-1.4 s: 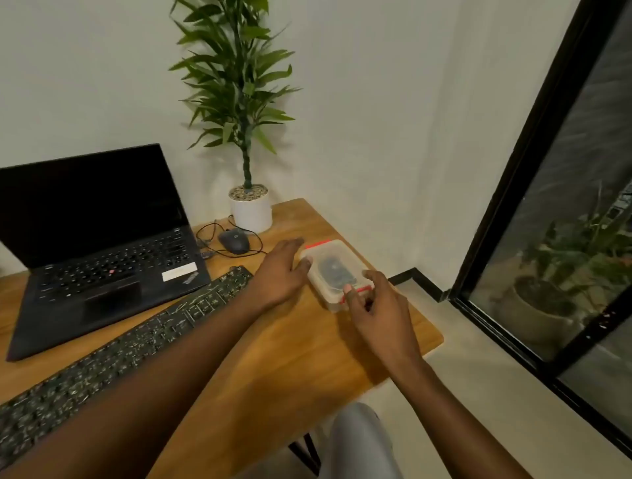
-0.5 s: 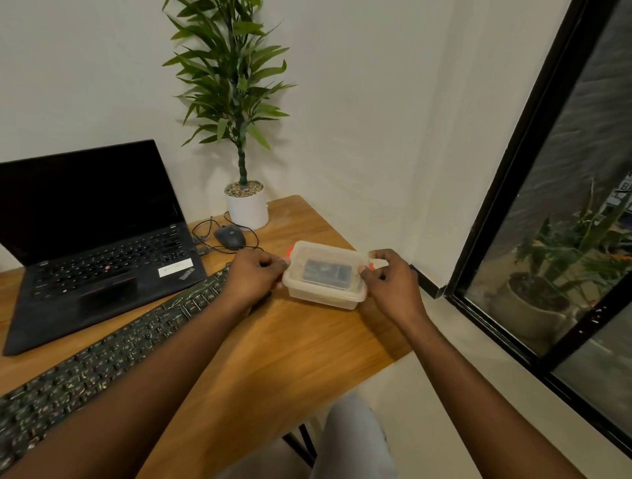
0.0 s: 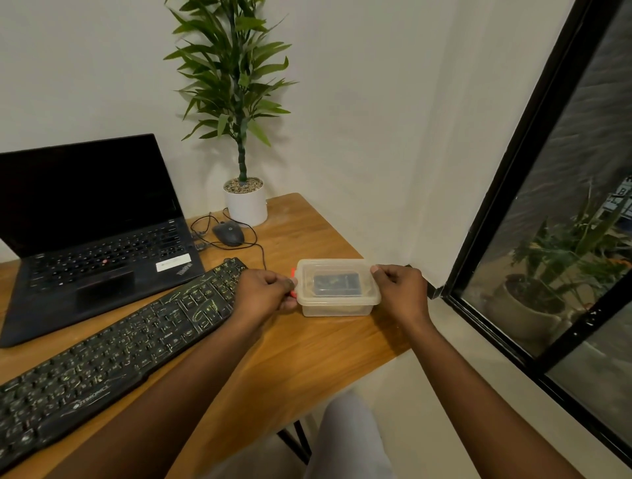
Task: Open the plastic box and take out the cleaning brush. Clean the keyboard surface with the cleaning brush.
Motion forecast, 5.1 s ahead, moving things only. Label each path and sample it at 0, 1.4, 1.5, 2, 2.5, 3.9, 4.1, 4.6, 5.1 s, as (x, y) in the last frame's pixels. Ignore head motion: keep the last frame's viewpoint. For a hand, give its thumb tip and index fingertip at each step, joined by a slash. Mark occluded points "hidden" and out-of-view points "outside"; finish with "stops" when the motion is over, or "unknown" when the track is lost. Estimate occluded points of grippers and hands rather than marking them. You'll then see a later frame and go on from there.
clear plastic lid: (338, 281) (338, 275) (339, 264) (322, 236) (322, 251) stops
black cleaning brush: (337, 284) (337, 284) (337, 284) (337, 284) (337, 284) (332, 288) (329, 271) (261, 257) (154, 310)
left hand: (291, 284)/(292, 291) (299, 270)/(296, 279) (299, 261)/(297, 269) (288, 240)/(293, 244) (289, 259)/(290, 267) (278, 291)/(280, 286) (263, 291)/(266, 285) (168, 303)/(173, 294) outside
right hand: (377, 266)/(373, 267) (377, 265)/(379, 274) (377, 254)/(379, 264) (351, 229)/(356, 230) (349, 249)/(356, 253) (335, 299)/(337, 276) (326, 277)/(330, 266) (260, 249)/(257, 254) (152, 296)/(147, 314)

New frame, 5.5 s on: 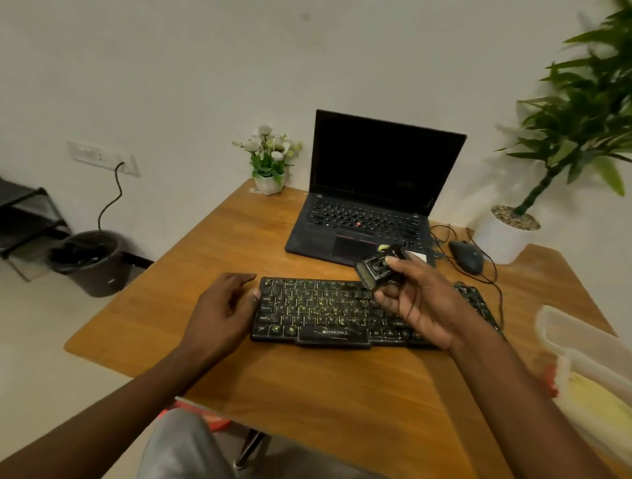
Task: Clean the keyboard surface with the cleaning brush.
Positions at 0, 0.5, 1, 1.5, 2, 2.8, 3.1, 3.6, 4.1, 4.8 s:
black cleaning brush: (381, 268) (341, 233) (303, 252) (283, 255) (270, 264) (270, 264) (272, 261) (274, 260) (279, 257) (287, 256)
left hand: (257, 286)/(255, 272) (269, 297)/(264, 272) (285, 310)/(264, 271) (287, 314)/(263, 277) (282, 306)/(260, 284) (281, 304)/(262, 291) (281, 303)/(262, 292) (281, 303)/(262, 294) (282, 302)/(263, 289) (282, 303)/(265, 290)
right hand: (387, 261)/(383, 253) (329, 244)/(337, 213) (293, 266)/(301, 236) (277, 270)/(274, 237) (264, 278)/(260, 243) (265, 278)/(257, 244) (264, 277)/(262, 242) (267, 275)/(264, 241) (270, 272)/(271, 240) (282, 273)/(276, 236)

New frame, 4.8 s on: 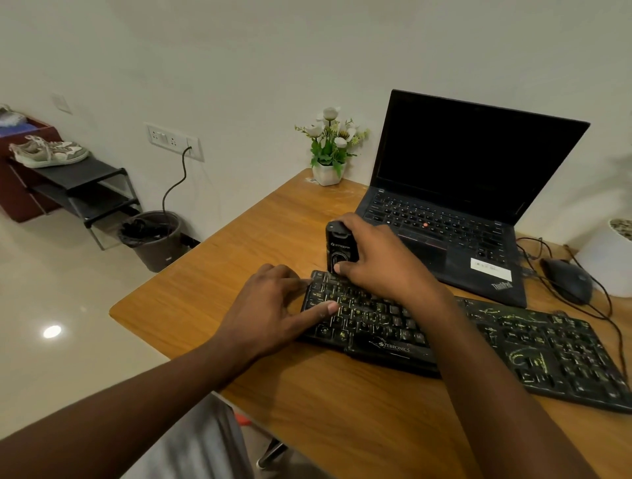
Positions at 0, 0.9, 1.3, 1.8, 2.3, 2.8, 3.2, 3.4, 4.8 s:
black cleaning brush: (342, 250) (341, 246) (343, 246) (338, 252) (335, 248) (321, 258) (326, 252) (323, 255) (340, 259)
left hand: (334, 301)/(315, 284) (334, 300)/(314, 287) (334, 300)/(317, 287) (334, 300)/(316, 285) (334, 303)/(314, 285) (335, 303)/(313, 304) (334, 301)/(313, 304) (333, 302)/(312, 305) (333, 303)/(315, 299)
right hand: (335, 267)/(334, 224) (332, 264)/(333, 222) (334, 265)/(335, 223) (332, 268)/(331, 225) (326, 263)/(328, 222) (316, 272)/(314, 229) (319, 264)/(320, 224) (317, 269)/(317, 226) (332, 277)/(330, 234)

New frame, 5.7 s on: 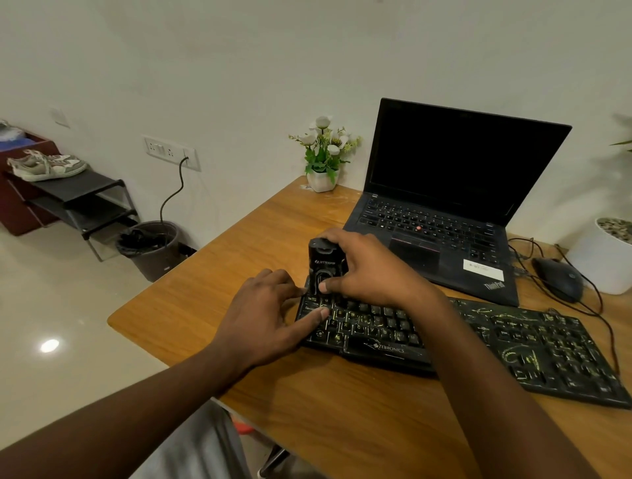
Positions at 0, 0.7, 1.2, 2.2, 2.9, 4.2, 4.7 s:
black cleaning brush: (326, 269) (329, 271) (329, 270) (341, 262) (313, 266) stops
left hand: (327, 306)/(312, 303) (325, 305)/(308, 306) (325, 306)/(309, 305) (326, 307)/(312, 301) (319, 304)/(300, 316) (299, 313)/(289, 323) (301, 312)/(289, 321)
right hand: (319, 287)/(315, 249) (325, 291)/(318, 255) (324, 287)/(317, 250) (333, 280)/(329, 240) (304, 282)/(300, 239) (308, 291)/(302, 251) (308, 289)/(302, 250)

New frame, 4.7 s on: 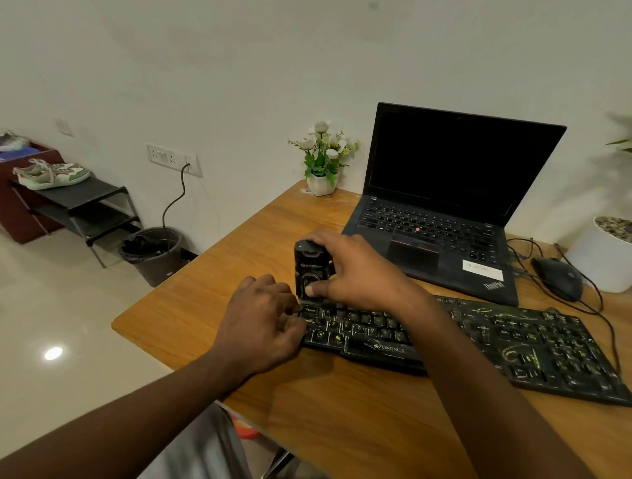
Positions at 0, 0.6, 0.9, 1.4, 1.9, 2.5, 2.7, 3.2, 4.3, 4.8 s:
black cleaning brush: (313, 272) (308, 275) (337, 278) (329, 284) (315, 277) (331, 264) (317, 274) (321, 274) (308, 290) (311, 286)
left hand: (302, 314)/(290, 322) (302, 315)/(290, 323) (303, 314)/(291, 323) (300, 314)/(290, 323) (297, 312)/(291, 322) (284, 303)/(309, 282) (278, 304)/(305, 285) (277, 309)/(306, 281) (287, 298)/(299, 309) (293, 300)/(307, 303)
right hand: (308, 291)/(302, 253) (300, 294)/(299, 256) (339, 296)/(331, 260) (328, 303)/(321, 268) (312, 299)/(308, 263) (322, 285)/(320, 244) (311, 293)/(305, 254) (316, 289)/(310, 252) (307, 311)/(295, 276) (307, 307)/(300, 272)

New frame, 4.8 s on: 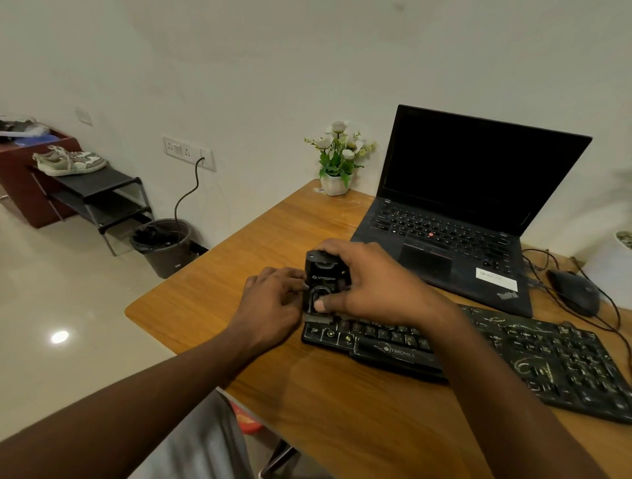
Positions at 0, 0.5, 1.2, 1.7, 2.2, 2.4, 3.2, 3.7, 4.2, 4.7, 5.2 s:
black cleaning brush: (324, 284) (349, 299) (336, 293) (377, 310) (354, 311) (378, 292) (357, 296) (357, 289) (359, 303) (359, 315) (365, 312)
left hand: (304, 298)/(318, 302) (304, 292)/(321, 284) (306, 290)/(322, 295) (303, 290)/(321, 280) stops
right hand: (319, 305)/(314, 270) (349, 320)/(337, 284) (336, 313)/(325, 278) (384, 330)/(367, 297) (360, 331)/(343, 297) (378, 312)/(366, 279) (359, 316)/(348, 281) (357, 310)/(346, 275) (357, 325)/(343, 288) (361, 335)/(344, 301) (368, 332)/(350, 295)

